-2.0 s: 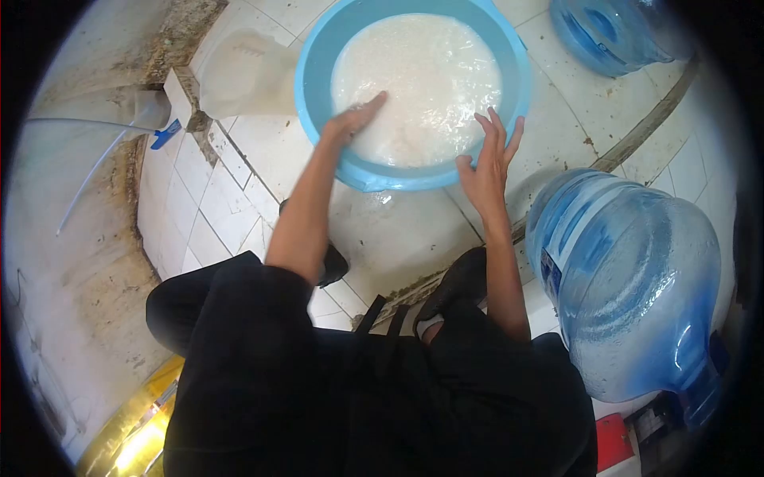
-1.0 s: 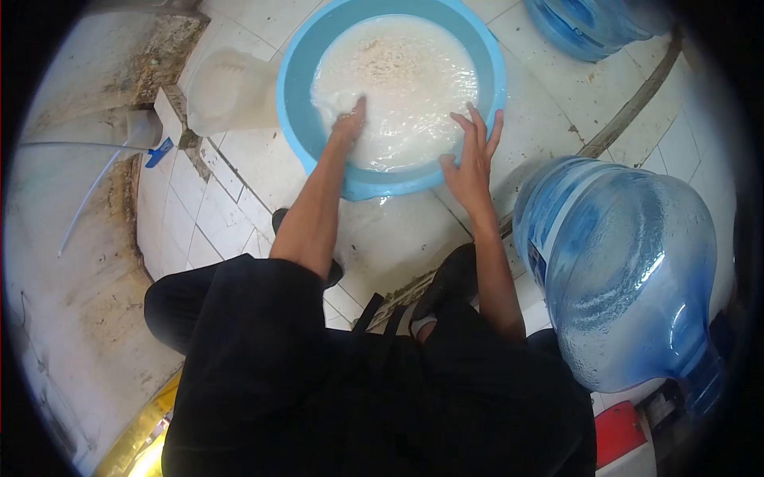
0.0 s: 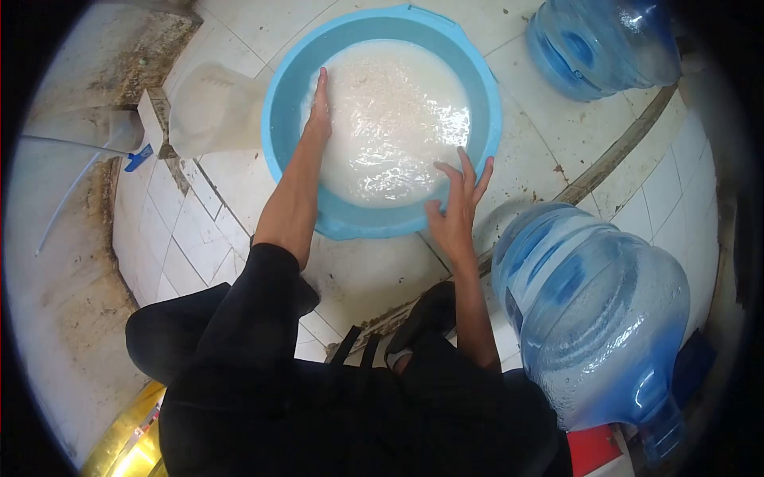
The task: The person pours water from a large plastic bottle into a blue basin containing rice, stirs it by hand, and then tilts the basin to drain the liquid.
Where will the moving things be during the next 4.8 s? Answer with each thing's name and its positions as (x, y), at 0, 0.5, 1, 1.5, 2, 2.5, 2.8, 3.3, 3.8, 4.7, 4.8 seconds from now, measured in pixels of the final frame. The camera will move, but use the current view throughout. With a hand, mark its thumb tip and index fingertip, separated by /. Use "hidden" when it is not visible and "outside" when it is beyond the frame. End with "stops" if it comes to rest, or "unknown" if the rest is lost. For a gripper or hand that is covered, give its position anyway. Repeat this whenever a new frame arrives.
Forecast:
left hand: (324, 69)/(333, 80) (429, 173)/(429, 145) (414, 141)/(420, 113) (385, 102)/(366, 91) (429, 178)/(434, 113) (426, 113)/(417, 96) (386, 186)/(393, 147) (376, 113)/(373, 98) (394, 180)/(407, 135) (404, 145)/(398, 129) (403, 128)/(399, 98)

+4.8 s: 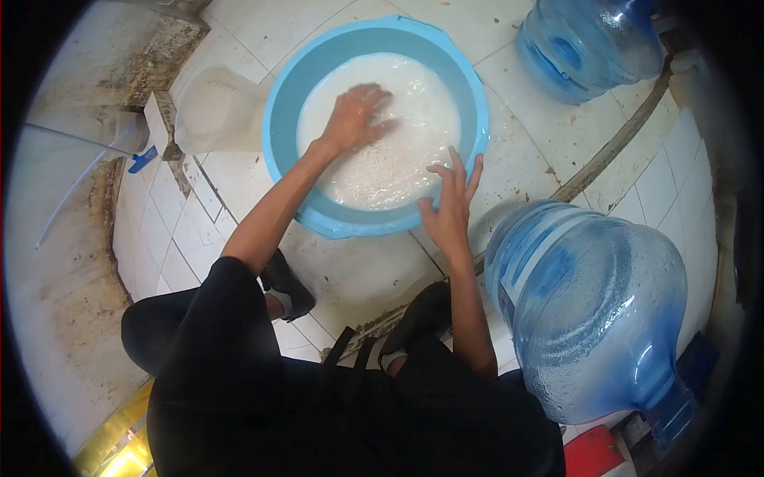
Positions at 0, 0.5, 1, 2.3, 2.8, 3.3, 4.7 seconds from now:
blue plastic basin of rice: (376, 126) (376, 126) (376, 126) (376, 126) (376, 126) (375, 127) (374, 145)
left hand: (396, 130)/(392, 103) (396, 101)/(378, 75) (408, 105)/(384, 69) (297, 61)/(357, 62) (341, 77)/(367, 66) (353, 245)/(350, 224) (405, 273)/(409, 226)
right hand: (431, 200)/(433, 172) (431, 200)/(432, 172) (429, 201)/(431, 173) (431, 201)/(432, 174) (429, 202)/(429, 178) (423, 202)/(425, 198) (454, 193)/(451, 196)

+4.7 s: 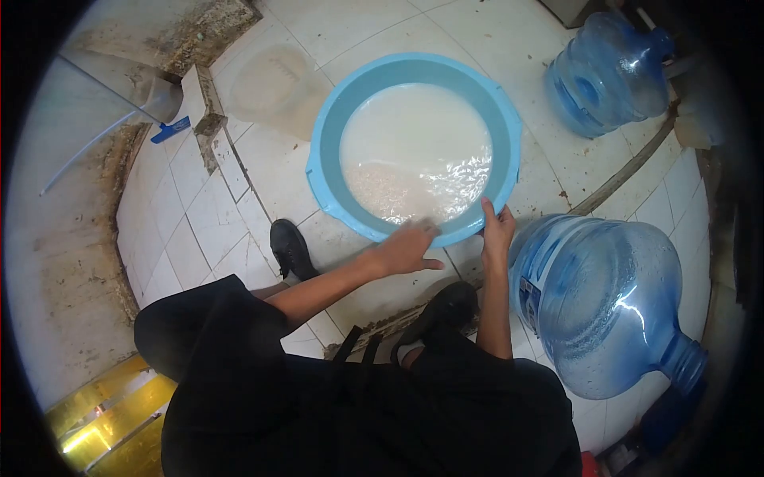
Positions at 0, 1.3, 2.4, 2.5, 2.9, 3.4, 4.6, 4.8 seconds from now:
blue plastic basin of rice: (414, 149) (418, 164) (418, 187) (416, 186) (413, 178) (409, 166) stops
left hand: (435, 266)/(443, 223) (410, 257)/(412, 250) (405, 272)/(409, 265) (403, 271)/(409, 263) (392, 262)/(398, 255) (374, 235)/(389, 228) (363, 221)/(369, 213) (363, 223)/(369, 215)
right hand: (486, 198)/(482, 202) (481, 223)/(481, 224) (495, 238)/(494, 239) (495, 235)/(494, 237) (496, 226)/(491, 231) (495, 201)/(486, 205) (489, 191)/(480, 199) (488, 199)/(479, 204)

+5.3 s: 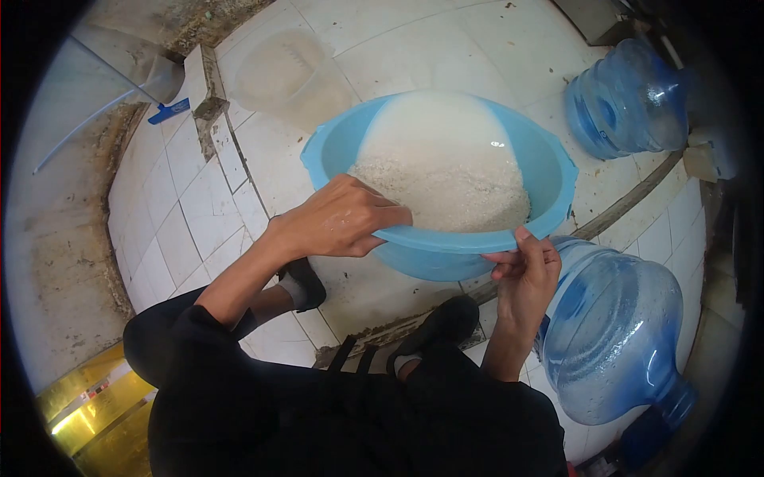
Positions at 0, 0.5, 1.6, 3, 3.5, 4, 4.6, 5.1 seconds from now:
left hand: (381, 239)/(393, 225) (380, 220)/(392, 212) (377, 228)/(388, 222) (375, 225)/(387, 218) (374, 222)/(385, 216) (373, 218)/(383, 213) (375, 215)/(380, 212) (371, 211)/(380, 206)
right hand: (524, 229)/(508, 233) (524, 218)/(509, 226) (518, 226)/(502, 233) (515, 225)/(500, 230) (514, 225)/(496, 224) (512, 222)/(494, 220) (511, 218)/(494, 220) (513, 213)/(494, 211)

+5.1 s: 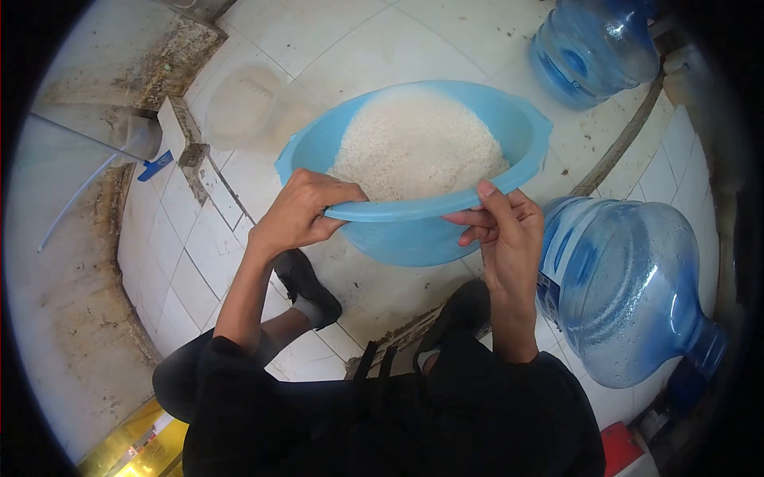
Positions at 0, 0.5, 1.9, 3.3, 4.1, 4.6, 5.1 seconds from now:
blue plastic basin of rice: (414, 168) (416, 166) (432, 146) (413, 145) (405, 63) stops
large blue water bottle: (621, 290) (621, 290) (632, 284) (566, 277) (584, 299) (592, 312) (600, 301)
left hand: (349, 218)/(357, 211) (355, 218)/(369, 210) (589, 260)/(589, 195) (477, 237)/(466, 219) (456, 157)/(443, 131) (545, 262)/(559, 228) (550, 248)/(562, 250)
right hand: (486, 185)/(468, 188) (485, 179)/(472, 187) (685, 345)/(704, 290) (640, 221)/(654, 196) (654, 368)/(684, 339) (659, 377)/(686, 351) (664, 279)/(681, 254)

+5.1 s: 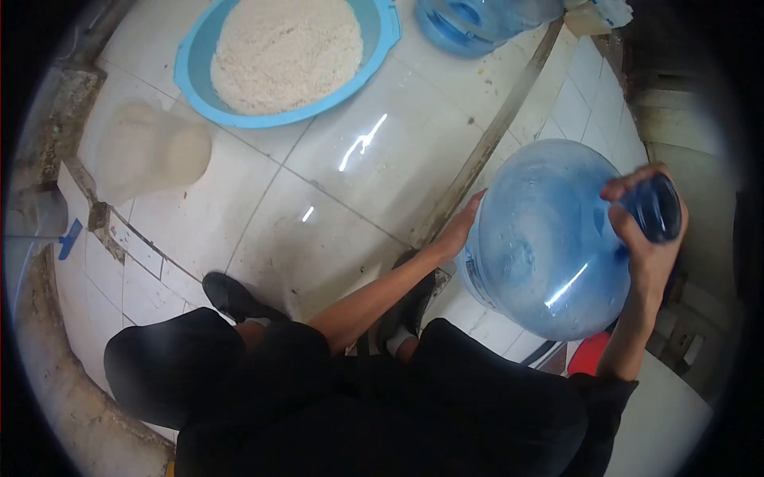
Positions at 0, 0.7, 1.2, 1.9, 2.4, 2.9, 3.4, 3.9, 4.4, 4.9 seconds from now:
large blue water bottle: (549, 241) (519, 207) (474, 173) (450, 162) (446, 160) stops
left hand: (479, 199)/(491, 196) (425, 142)/(472, 142) (387, 135)/(433, 128) (371, 140)/(415, 127) (363, 145)/(408, 133) (365, 148)/(408, 138) (368, 148)/(410, 137) (370, 150)/(409, 138) (371, 148)/(413, 138) (363, 150)/(408, 137)
right hand: (617, 209)/(630, 182) (527, 85)/(536, 64) (394, 50)/(415, 39) (349, 65)/(368, 52) (346, 72)/(358, 60) (338, 79)/(349, 69) stops

